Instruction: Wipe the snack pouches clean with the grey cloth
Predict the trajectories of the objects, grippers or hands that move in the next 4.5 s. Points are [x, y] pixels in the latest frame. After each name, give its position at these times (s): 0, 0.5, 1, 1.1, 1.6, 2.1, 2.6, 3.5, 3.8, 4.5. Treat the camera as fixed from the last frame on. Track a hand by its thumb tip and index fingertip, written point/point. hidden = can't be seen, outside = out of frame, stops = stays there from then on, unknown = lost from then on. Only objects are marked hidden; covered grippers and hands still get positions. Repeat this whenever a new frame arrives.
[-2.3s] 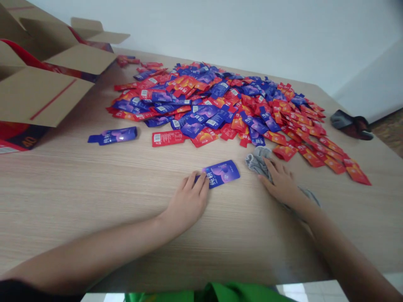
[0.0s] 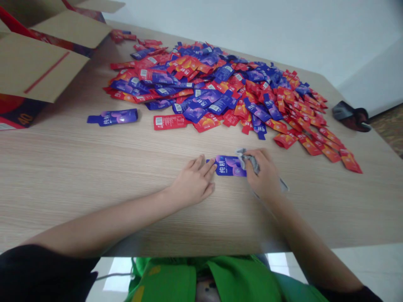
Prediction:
grey cloth: [253, 165] [253, 173] [245, 170] [245, 169] [251, 163] [258, 173] [244, 177] [259, 175] [259, 172] [257, 170]
purple snack pouch: [229, 166] [229, 165] [229, 166] [229, 167] [229, 166] [229, 162] [216, 161] [219, 171] stops
left hand: [213, 184]/[215, 167] [211, 182]/[216, 167] [212, 181]/[215, 168] [211, 181]/[214, 169] [213, 181]/[217, 166] [211, 176]/[215, 160] [212, 180]/[218, 164] [215, 184]/[218, 164] [215, 178]/[218, 158] [217, 183]/[223, 168]
right hand: [243, 163]/[238, 158] [244, 170]/[240, 166] [227, 164]/[218, 156] [226, 169]/[214, 159] [248, 166]/[238, 151] [255, 169]/[246, 160] [243, 166]/[230, 159] [233, 164]/[225, 160] [243, 159]/[236, 156] [244, 159]/[237, 155]

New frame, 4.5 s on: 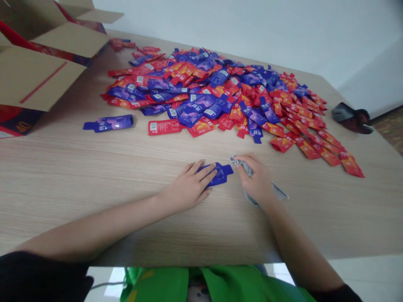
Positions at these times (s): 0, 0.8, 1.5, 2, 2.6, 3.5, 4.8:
grey cloth: [251, 176] [257, 179] [255, 174] [248, 176] [234, 176] [239, 178] [234, 171]
purple snack pouch: [215, 174] [213, 171] [209, 165] [215, 171] [217, 167] [216, 171] [212, 174]
left hand: [211, 190]/[218, 173] [213, 188]/[210, 168] [205, 180]/[199, 162] [202, 188]/[204, 173] [206, 200]/[201, 177] [201, 191]/[202, 175] [199, 189]/[203, 175]
right hand: [238, 164]/[231, 160] [235, 167]/[227, 162] [243, 163]/[236, 158] [231, 169]/[223, 165] [199, 172]/[194, 159] [210, 174]/[202, 160] [216, 169]/[207, 156]

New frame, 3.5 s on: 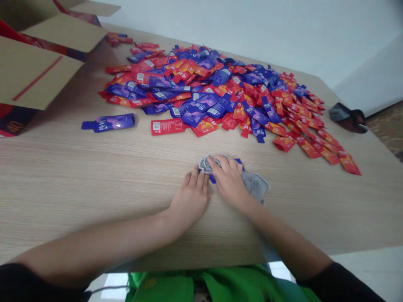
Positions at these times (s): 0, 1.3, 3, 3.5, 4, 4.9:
grey cloth: [242, 178] [237, 170] [253, 174] stops
purple snack pouch: [222, 171] [217, 174] [226, 153] [214, 73] [209, 77] [220, 64]
left hand: [207, 192]/[208, 176] [205, 190]/[208, 175] [213, 156]/[220, 151] [202, 69]/[216, 66] [198, 79]/[206, 75] [207, 68]/[214, 66]
right hand: [216, 174]/[207, 160] [222, 169]/[212, 156] [239, 157]/[227, 149] [228, 69]/[217, 66] [217, 74]/[219, 68] [266, 72]/[256, 65]

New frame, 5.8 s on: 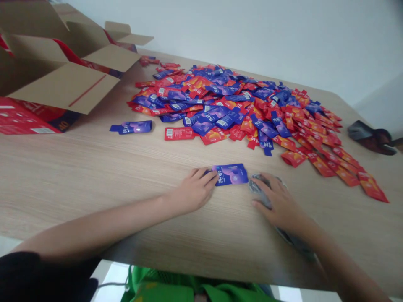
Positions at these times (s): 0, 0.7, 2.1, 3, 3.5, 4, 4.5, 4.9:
grey cloth: [268, 200] [240, 178] [244, 190] [246, 184] [243, 173] [238, 171] [252, 172] [237, 170]
purple snack pouch: [229, 174] [228, 176] [235, 183] [230, 185] [231, 183] [231, 184] [236, 185] [230, 185]
left hand: [212, 190]/[219, 179] [210, 194]/[213, 178] [220, 200]/[224, 182] [218, 197]/[223, 181] [218, 198]/[224, 181] [218, 197]/[224, 180] [213, 199]/[222, 185] [214, 205]/[221, 188]
right hand: [256, 199]/[253, 179] [217, 177]/[212, 165] [229, 178]/[225, 176] [226, 175]/[222, 171] [253, 151]/[245, 147] [236, 190]/[234, 172] [258, 176]/[254, 164] [234, 184]/[230, 175]

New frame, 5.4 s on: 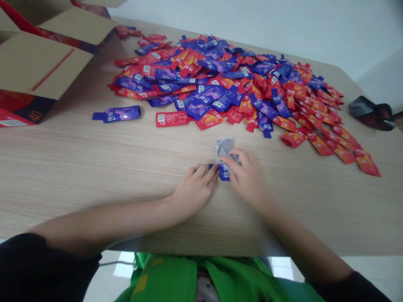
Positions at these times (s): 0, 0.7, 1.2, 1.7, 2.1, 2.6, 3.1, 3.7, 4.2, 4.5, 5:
grey cloth: [225, 153] [245, 153] [260, 158] [256, 171] [220, 157] [251, 157] [242, 153] [238, 151] [218, 154] [250, 152] [233, 152]
purple snack pouch: [227, 171] [233, 170] [236, 171] [234, 170] [239, 170] [234, 170] [231, 170] [230, 169] [242, 169] [234, 169] [229, 169]
right hand: [232, 167]/[221, 158] [248, 169]/[238, 158] [262, 166]/[255, 161] [253, 169]/[247, 162] [220, 169]/[214, 157] [251, 161]/[243, 152] [242, 165]/[239, 153] [240, 166]/[236, 153] [219, 169]/[215, 155] [252, 162]/[248, 151] [234, 165]/[231, 154]

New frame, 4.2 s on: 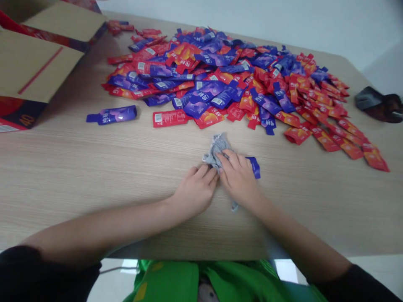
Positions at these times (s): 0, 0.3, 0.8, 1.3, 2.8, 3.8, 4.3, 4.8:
grey cloth: [219, 154] [252, 151] [235, 151] [221, 153] [259, 166] [253, 157] [262, 166] [244, 165]
purple snack pouch: [245, 169] [236, 169] [231, 169] [245, 168] [222, 175] [226, 170] [219, 169] [224, 175]
left hand: [213, 187]/[217, 176] [213, 186]/[220, 173] [213, 185]/[220, 172] [214, 186]/[218, 176] [228, 191]/[221, 164] [223, 191]/[226, 168] [215, 163]/[219, 165] [219, 184]/[224, 170]
right hand: [221, 170]/[216, 155] [255, 161]/[251, 150] [236, 165]/[232, 153] [220, 168]/[213, 154] [252, 156]/[249, 151] [247, 164]/[241, 158] [258, 157]/[253, 154] [238, 176]/[226, 166]

